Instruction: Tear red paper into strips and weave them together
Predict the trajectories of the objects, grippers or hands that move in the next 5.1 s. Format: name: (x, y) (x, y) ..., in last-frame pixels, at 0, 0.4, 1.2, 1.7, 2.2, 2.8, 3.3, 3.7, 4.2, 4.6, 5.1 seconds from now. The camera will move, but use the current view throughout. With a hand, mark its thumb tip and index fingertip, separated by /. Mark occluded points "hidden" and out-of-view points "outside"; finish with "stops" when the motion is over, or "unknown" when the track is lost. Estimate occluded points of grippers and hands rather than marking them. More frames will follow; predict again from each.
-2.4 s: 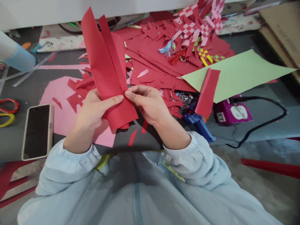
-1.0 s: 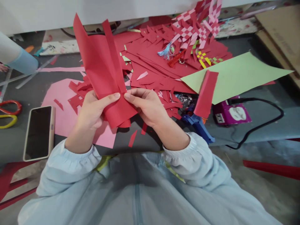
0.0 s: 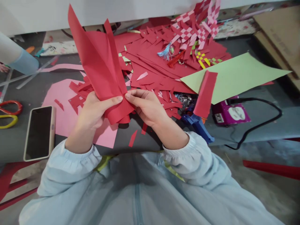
large red paper sheet: (102, 72) (100, 70) (98, 67) (99, 66) (102, 66) (100, 66) (102, 64) (102, 64) (101, 64) (101, 60) (100, 60)
narrow red paper strip: (116, 56) (115, 55) (115, 56) (117, 55) (117, 59) (116, 58) (119, 58) (120, 55) (119, 64) (120, 64) (123, 62)
left hand: (124, 95)/(120, 90) (123, 95)/(118, 91) (124, 96)/(119, 87) (123, 96)/(116, 88) (123, 97)/(117, 89) (122, 97)/(116, 89) (123, 97)/(115, 86) stops

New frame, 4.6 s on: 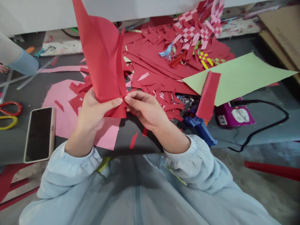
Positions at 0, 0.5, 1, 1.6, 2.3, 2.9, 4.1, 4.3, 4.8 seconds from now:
large red paper sheet: (102, 61) (101, 61) (106, 61) (102, 56) (124, 52) (139, 117) (136, 129) stops
narrow red paper strip: (120, 66) (124, 63) (127, 80) (130, 80) (154, 71) (189, 164) (201, 198) (198, 199) (190, 203)
left hand: (124, 99)/(115, 88) (123, 96)/(114, 88) (123, 102)/(114, 89) (122, 100)/(112, 89) (128, 107)/(116, 90) (110, 142)/(113, 126) (203, 179)/(187, 167) (205, 178)/(186, 165) (186, 183)/(182, 184)
right hand: (124, 97)/(128, 99) (126, 97)/(129, 97) (124, 97)/(128, 101) (126, 94)/(129, 99) (149, 83)/(153, 83) (187, 170)/(189, 164) outside outside (210, 206)/(206, 196)

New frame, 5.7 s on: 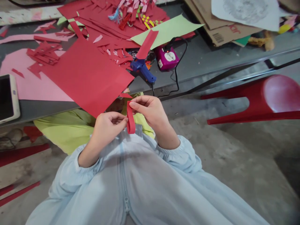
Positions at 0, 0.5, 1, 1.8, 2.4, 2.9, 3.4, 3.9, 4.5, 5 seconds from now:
narrow red paper strip: (131, 117) (128, 118) (126, 122) (130, 110) (124, 99) (76, 77) (45, 65) (26, 36) (46, 42) (46, 42)
left hand: (125, 122)/(130, 122) (127, 114)/(129, 119) (129, 115)/(128, 121) (135, 121)/(130, 126) (124, 114)/(120, 119) (77, 92)/(75, 102) (50, 80)/(52, 89) (29, 49)/(33, 55) (50, 73)/(53, 80) (85, 113)/(90, 125)
right hand: (128, 105)/(130, 105) (124, 107)/(129, 107) (122, 112)/(126, 109) (131, 96)/(133, 97) (127, 81)/(130, 83) (61, 45)/(74, 52) (64, 44)/(71, 49) (78, 60)/(76, 60) (79, 63)/(77, 62) (83, 72)/(82, 72)

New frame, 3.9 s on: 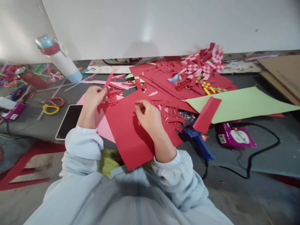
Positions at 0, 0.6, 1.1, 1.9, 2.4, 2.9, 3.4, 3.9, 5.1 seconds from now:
large red paper sheet: (135, 130) (135, 130) (135, 130) (140, 122) (140, 118) (140, 119) (152, 139) (140, 111) (144, 111)
narrow red paper strip: (108, 81) (117, 86) stops
left hand: (106, 90)/(106, 95) (113, 113)/(112, 117) (125, 156)/(123, 168) (132, 143)/(133, 147) (129, 141)/(130, 145) (130, 144)/(130, 147) (132, 167)/(131, 165) (127, 138)/(125, 134) (126, 147)/(126, 142)
right hand: (137, 108)/(135, 105) (137, 109)/(135, 106) (139, 121)/(137, 119) (204, 142)/(192, 138) (192, 185)/(189, 188) (179, 177)/(168, 172) (175, 189)/(164, 181) (174, 189)/(165, 179) (140, 147)/(138, 148)

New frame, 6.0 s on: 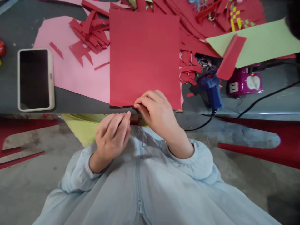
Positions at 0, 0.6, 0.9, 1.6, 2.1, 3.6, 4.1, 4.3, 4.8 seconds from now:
left hand: (126, 124)/(132, 111) (135, 123)/(129, 103) (133, 124)/(126, 103) (133, 124)/(123, 106) (128, 125)/(122, 107) (125, 125)/(119, 105) (118, 124)/(122, 104) (117, 123)/(120, 104) (120, 121)/(123, 102)
right hand: (135, 104)/(135, 107) (133, 102)/(136, 107) (131, 100)/(137, 106) (130, 100)/(135, 104) (123, 100)/(126, 103) (122, 101)/(125, 103) (129, 102)/(133, 106) (133, 102)/(137, 106) (134, 99)/(138, 105)

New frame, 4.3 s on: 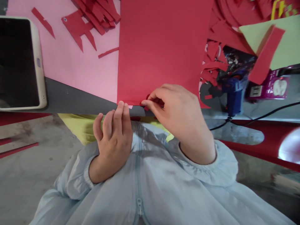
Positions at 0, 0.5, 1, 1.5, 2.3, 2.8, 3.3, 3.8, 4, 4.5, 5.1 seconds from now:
large red paper sheet: (162, 45) (163, 44) (164, 45) (163, 46) (164, 44) (166, 41) (169, 41) (170, 39) (170, 40) stops
left hand: (124, 125)/(129, 104) (127, 123)/(133, 102) (128, 124)/(132, 103) (128, 121)/(128, 103) (128, 122)/(136, 104) (129, 124)/(139, 106) (132, 126)/(138, 106) (131, 124)/(138, 104) (130, 124)/(135, 104) (128, 122)/(127, 101) (128, 122)/(140, 103)
right hand: (144, 101)/(147, 105) (145, 98)/(148, 105) (145, 99)/(148, 105) (145, 99)/(148, 104) (144, 98)/(147, 103) (147, 101)/(150, 105) (158, 101)/(161, 106) (159, 98)/(161, 105) stops

